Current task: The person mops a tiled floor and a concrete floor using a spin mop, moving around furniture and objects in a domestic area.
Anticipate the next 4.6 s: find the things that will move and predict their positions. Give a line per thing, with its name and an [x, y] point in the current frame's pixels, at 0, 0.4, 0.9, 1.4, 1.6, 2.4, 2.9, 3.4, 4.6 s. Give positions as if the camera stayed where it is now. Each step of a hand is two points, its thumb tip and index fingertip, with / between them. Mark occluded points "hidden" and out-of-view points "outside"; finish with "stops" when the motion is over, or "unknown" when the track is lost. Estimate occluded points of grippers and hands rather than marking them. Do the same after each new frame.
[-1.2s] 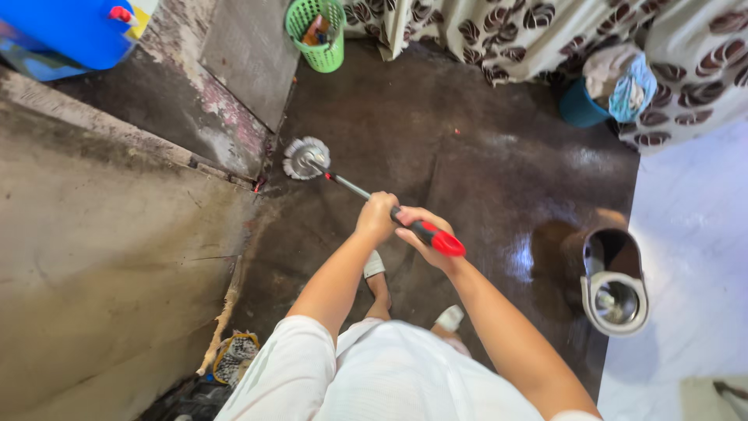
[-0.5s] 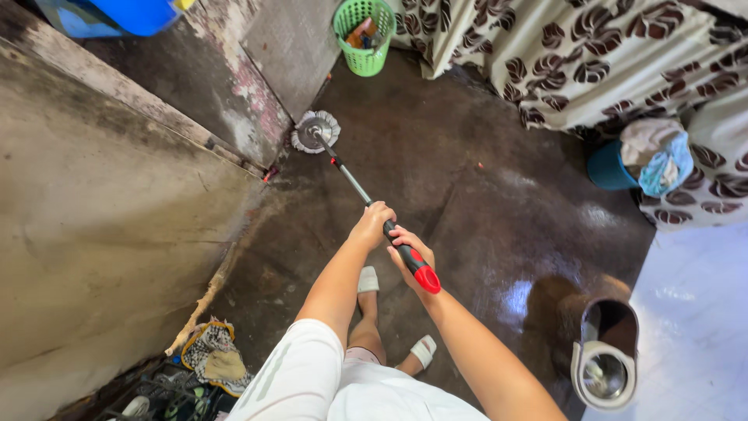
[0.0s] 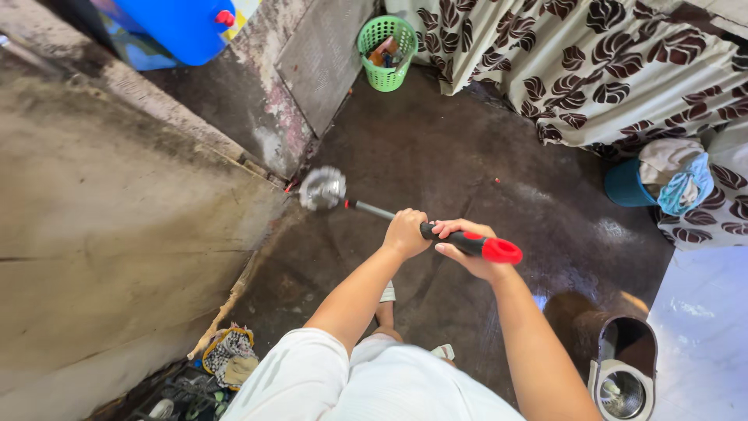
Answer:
spin mop with red and black handle: [392, 218] [404, 222] [614, 290] outside outside outside outside outside outside
spin mop bucket with metal wringer: [624, 368] [624, 368] [624, 368] [624, 368] [624, 368] [624, 368] [636, 366] [596, 413] outside
left hand: [431, 228]/[423, 229] [421, 217]/[412, 212] [593, 300]/[595, 272] outside/[743, 381] outside outside outside outside outside
right hand: [438, 248]/[442, 238] [427, 228]/[434, 217] [663, 290]/[666, 291] outside outside outside outside outside outside

